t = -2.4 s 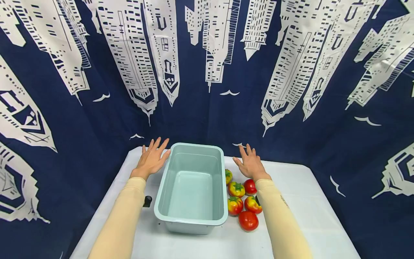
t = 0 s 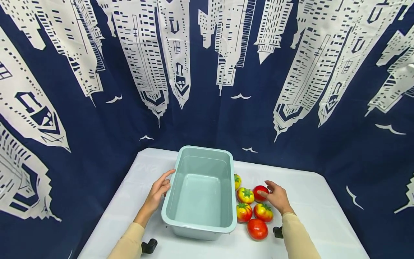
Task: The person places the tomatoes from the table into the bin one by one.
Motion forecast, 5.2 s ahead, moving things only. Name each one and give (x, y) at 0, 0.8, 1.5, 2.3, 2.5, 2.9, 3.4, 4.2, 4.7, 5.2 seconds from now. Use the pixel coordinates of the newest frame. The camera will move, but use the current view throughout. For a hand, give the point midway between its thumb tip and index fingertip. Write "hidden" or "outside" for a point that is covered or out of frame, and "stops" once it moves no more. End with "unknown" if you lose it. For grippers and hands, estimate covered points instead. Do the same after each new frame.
red and yellow tomato: (261, 194) (261, 194) (263, 193) (264, 193) (264, 193) (268, 188) (273, 171) (251, 158) (228, 151) (220, 147)
right hand: (266, 187) (268, 193) (271, 194) (272, 194) (272, 194) (277, 188) (282, 173) (258, 158) (235, 150) (227, 146)

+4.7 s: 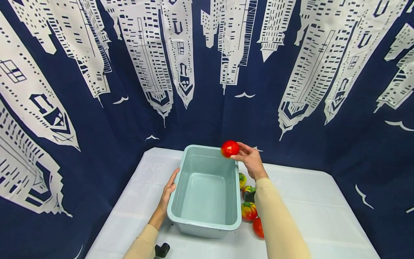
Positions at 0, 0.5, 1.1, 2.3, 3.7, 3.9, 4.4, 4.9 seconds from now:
red and yellow tomato: (230, 149) (221, 146) (210, 146) (211, 220) stops
right hand: (239, 149) (231, 145) (217, 145) (236, 142) (259, 186) (257, 191) (256, 193) (258, 186)

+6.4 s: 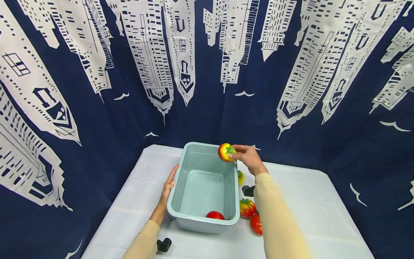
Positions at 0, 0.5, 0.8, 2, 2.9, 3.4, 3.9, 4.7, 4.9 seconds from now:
red and yellow tomato: (226, 153) (212, 153) (207, 162) (200, 202) stops
right hand: (234, 151) (219, 152) (219, 149) (243, 153) (246, 172) (246, 177) stops

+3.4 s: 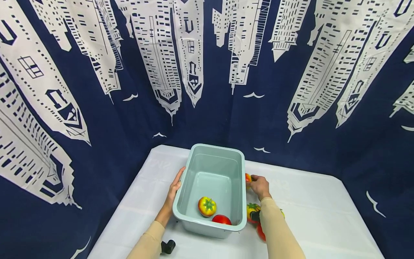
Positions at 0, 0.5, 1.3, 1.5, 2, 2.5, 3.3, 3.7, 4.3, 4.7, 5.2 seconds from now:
red and yellow tomato: (248, 180) (249, 182) (249, 182) (249, 181) (255, 169) (255, 156) (225, 148) (221, 152) (198, 192) stops
right hand: (254, 180) (255, 184) (253, 184) (255, 182) (264, 170) (264, 156) (234, 148) (231, 148) (238, 148) (245, 149) (268, 150)

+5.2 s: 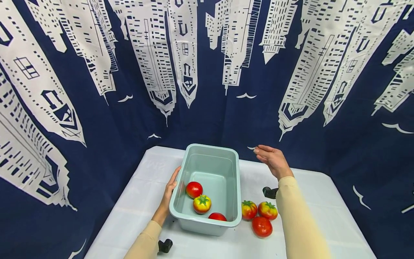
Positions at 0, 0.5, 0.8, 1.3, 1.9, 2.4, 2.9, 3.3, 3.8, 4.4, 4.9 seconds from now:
red and yellow tomato: (268, 210) (268, 210) (268, 210) (268, 210) (267, 210) (268, 208) (272, 190) (276, 176) (254, 163) (223, 154) (212, 153)
right hand: (261, 148) (270, 163) (273, 181) (275, 201) (276, 208) (276, 205) (281, 187) (284, 173) (264, 160) (233, 150) (222, 149)

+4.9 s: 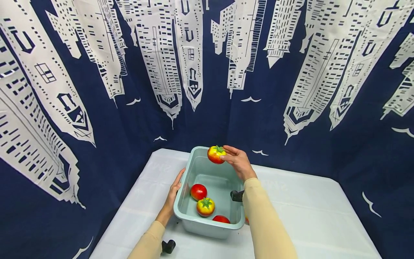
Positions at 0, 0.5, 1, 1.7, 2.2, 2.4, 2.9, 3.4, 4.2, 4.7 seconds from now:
red and yellow tomato: (217, 155) (201, 175) stops
red and yellow tomato: (247, 219) (247, 219) (247, 219) (247, 219) (247, 219) (247, 219) (247, 219) (253, 214) (252, 206) (257, 182)
right hand: (227, 151) (228, 151) (247, 154) (268, 162) (265, 188) (264, 194) (261, 205) (262, 209) (264, 201) (269, 179)

